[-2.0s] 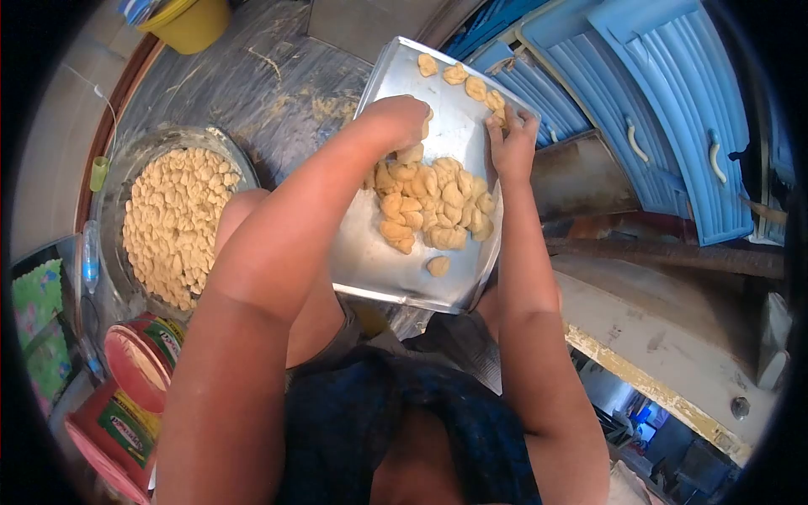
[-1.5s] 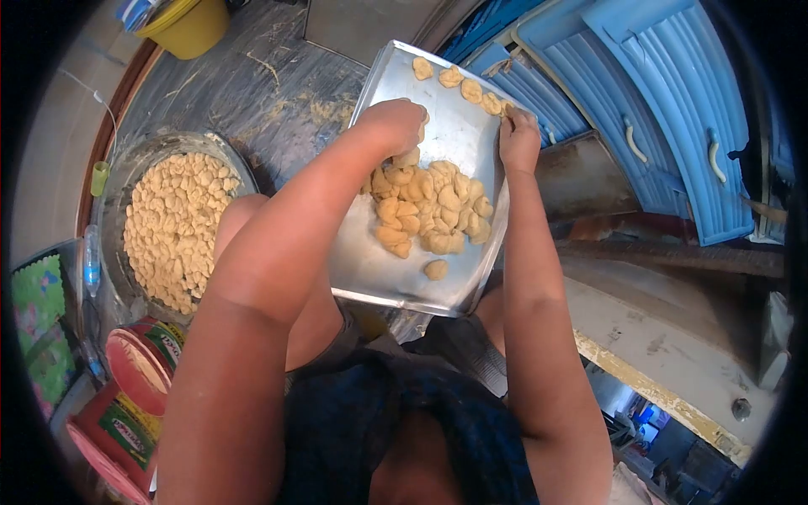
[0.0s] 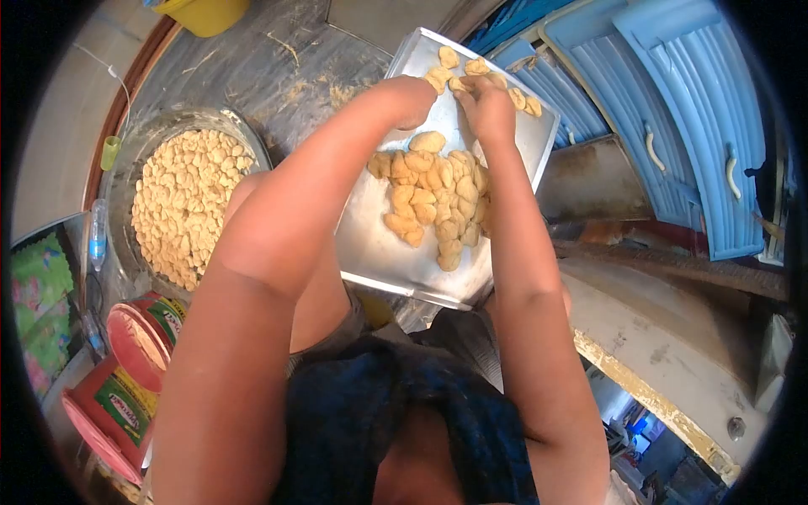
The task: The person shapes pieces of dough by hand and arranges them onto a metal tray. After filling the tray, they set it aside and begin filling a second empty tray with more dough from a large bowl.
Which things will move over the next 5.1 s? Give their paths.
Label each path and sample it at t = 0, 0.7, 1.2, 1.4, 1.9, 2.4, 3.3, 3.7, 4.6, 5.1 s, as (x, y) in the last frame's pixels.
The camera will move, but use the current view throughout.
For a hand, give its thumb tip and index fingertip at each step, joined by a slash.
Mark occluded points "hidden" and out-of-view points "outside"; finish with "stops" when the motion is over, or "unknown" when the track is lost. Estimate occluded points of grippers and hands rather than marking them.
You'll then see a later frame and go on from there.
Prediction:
dough piece: hidden hidden (487, 145) (509, 115) (503, 110) stops
dough piece: hidden hidden hidden hidden (498, 163) (507, 147) (522, 122) stops
dough piece: hidden hidden hidden hidden hidden hidden hidden hidden (457, 170) (472, 126)
left hand: (411, 109)/(425, 103) (423, 105)/(446, 91) (432, 113)/(464, 89) (438, 114)/(471, 93) (444, 118)/(472, 99) (395, 145)/(404, 132) (417, 114)/(428, 101) (434, 119)/(441, 102) (440, 124)/(457, 117) (432, 137)/(442, 131)
right hand: (460, 93)/(468, 81) (475, 108)/(488, 96) (488, 151)/(485, 131) (510, 122)/(514, 115) (496, 167)/(498, 146) (497, 128)/(505, 111) (459, 140)/(467, 137) (462, 163)/(463, 152) (461, 173)/(459, 159) (483, 127)/(482, 119)

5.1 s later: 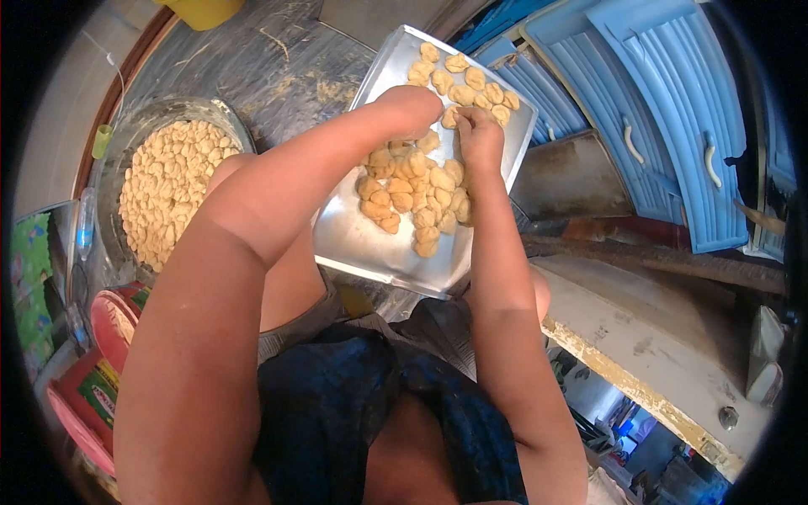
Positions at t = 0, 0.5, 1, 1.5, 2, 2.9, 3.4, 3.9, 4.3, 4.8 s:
dough piece: hidden hidden (469, 170) (494, 137) stops
dough piece: hidden hidden hidden hidden hidden hidden (442, 171) (467, 148) stops
dough piece: hidden hidden hidden hidden hidden hidden hidden hidden (473, 190) (494, 166)
left hand: (412, 127)/(421, 122) (418, 143)/(428, 140) (429, 137)/(446, 126) (415, 144)/(428, 138) (393, 140)/(395, 136) (411, 133)/(430, 122) (409, 131)/(423, 128) (440, 152)/(447, 139) (436, 140)/(437, 125) (426, 142)/(421, 125)
right hand: (461, 118)/(461, 112) (481, 140)/(482, 133) (465, 181)/(473, 166) (482, 158)/(495, 152) (439, 130)/(444, 121) (456, 143)/(459, 140) (439, 182)/(442, 168) (469, 160)/(474, 153) (480, 192)/(480, 184) (486, 168)/(492, 159)

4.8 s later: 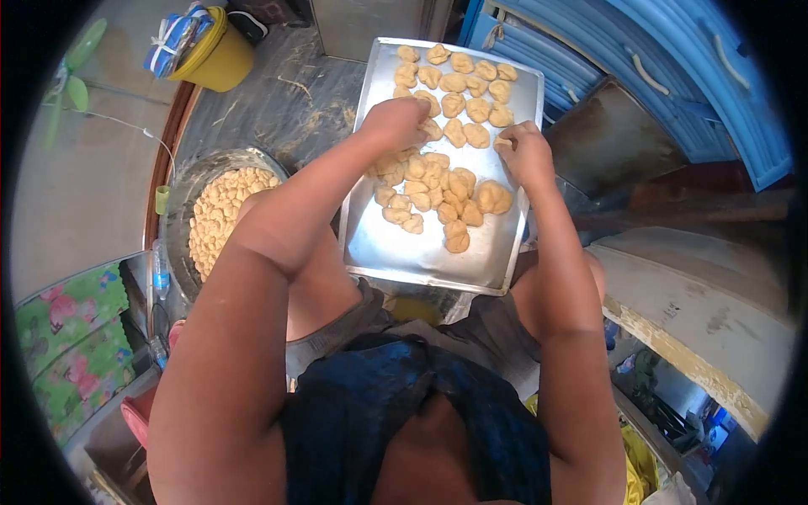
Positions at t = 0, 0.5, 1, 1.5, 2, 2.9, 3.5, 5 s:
left hand: (426, 138)/(417, 123) (417, 122)/(415, 105) (414, 123)/(411, 106) (428, 100)/(417, 67) (413, 123)/(412, 99) (416, 114)/(425, 107) (402, 119)/(407, 108) (384, 156)/(383, 137)
right hand: (499, 147)/(504, 137) (498, 130)/(498, 112) (490, 120)/(500, 93) (485, 121)/(496, 89) (488, 137)/(488, 118) (457, 146)/(454, 129) (441, 155)/(443, 144) (448, 173)/(438, 162)

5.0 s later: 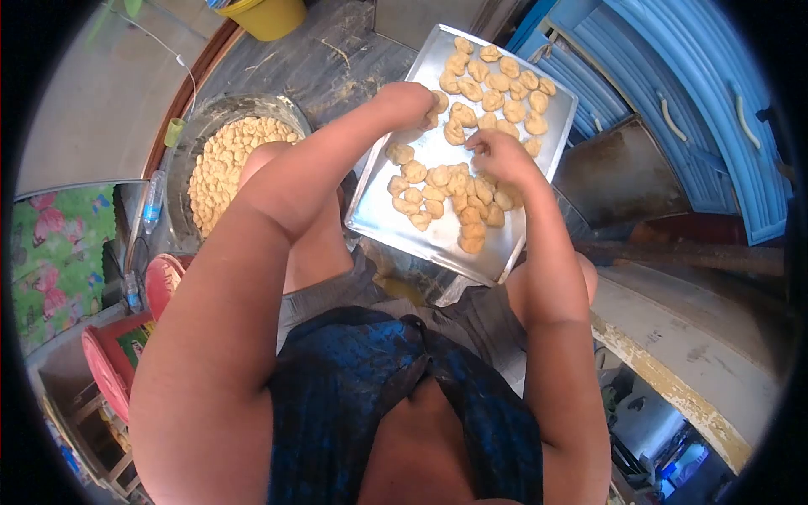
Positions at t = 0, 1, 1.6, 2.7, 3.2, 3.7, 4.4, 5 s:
dough piece: hidden (488, 184) (512, 185) (526, 166) stops
left hand: (421, 129)/(423, 113) (470, 154)/(478, 139) (482, 163)/(498, 154) (459, 212)/(465, 204) (413, 140)/(420, 135) (425, 145)/(428, 130) (460, 167)/(469, 155) (478, 182)/(488, 172)
right hand: (477, 160)/(469, 149) (500, 182)/(497, 168) (516, 186)/(522, 171) (506, 217)/(497, 204) (456, 160)/(445, 150) (459, 177)/(458, 161) (471, 201)/(471, 186) (496, 214)/(493, 204)

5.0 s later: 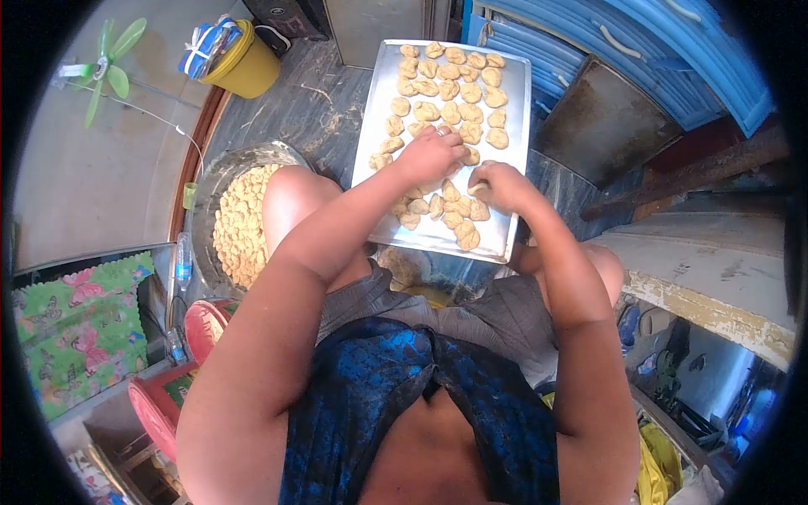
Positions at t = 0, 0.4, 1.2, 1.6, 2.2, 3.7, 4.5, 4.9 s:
dough piece: (477, 188) (490, 159) stops
left hand: (454, 165)/(461, 154) (438, 151)/(442, 138) (374, 180)/(377, 169) (387, 167)/(388, 158) (403, 164)/(404, 153) (445, 193)/(460, 182) (451, 224)/(466, 214) (445, 216)/(448, 207)
right hand: (479, 190)/(475, 182) (492, 163)/(495, 155) (414, 191)/(402, 171) (427, 177)/(420, 166) (428, 186)/(429, 174) (474, 210)/(470, 194) (493, 186)/(488, 177) (494, 182)/(492, 169)

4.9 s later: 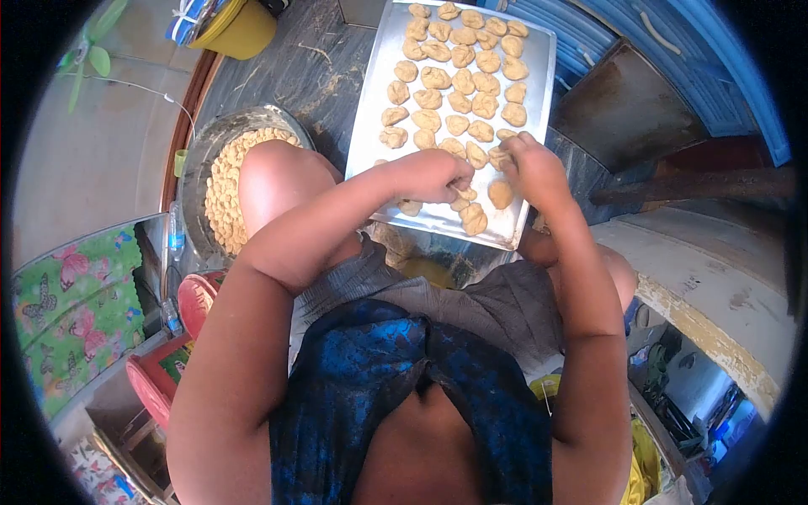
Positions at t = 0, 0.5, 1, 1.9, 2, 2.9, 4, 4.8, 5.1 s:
dough piece: (465, 193) (450, 145) (384, 157) (407, 171) (412, 178) (438, 185) (423, 194) hidden hidden
left hand: (451, 198)/(455, 188) (445, 137)/(447, 126) (376, 171)/(378, 149) (399, 182)/(404, 161) (404, 188)/(417, 171) (425, 191)/(440, 177) (421, 207)/(422, 188) (383, 160)/(386, 149) (403, 168)/(402, 156)
right hand: (507, 163)/(506, 149) (451, 154)/(453, 130) (399, 159)/(407, 146) (443, 195)/(439, 180) (445, 192)/(444, 175) (468, 178)/(474, 166) (453, 220)/(465, 183) (428, 178)/(421, 163) (453, 173)/(444, 153)

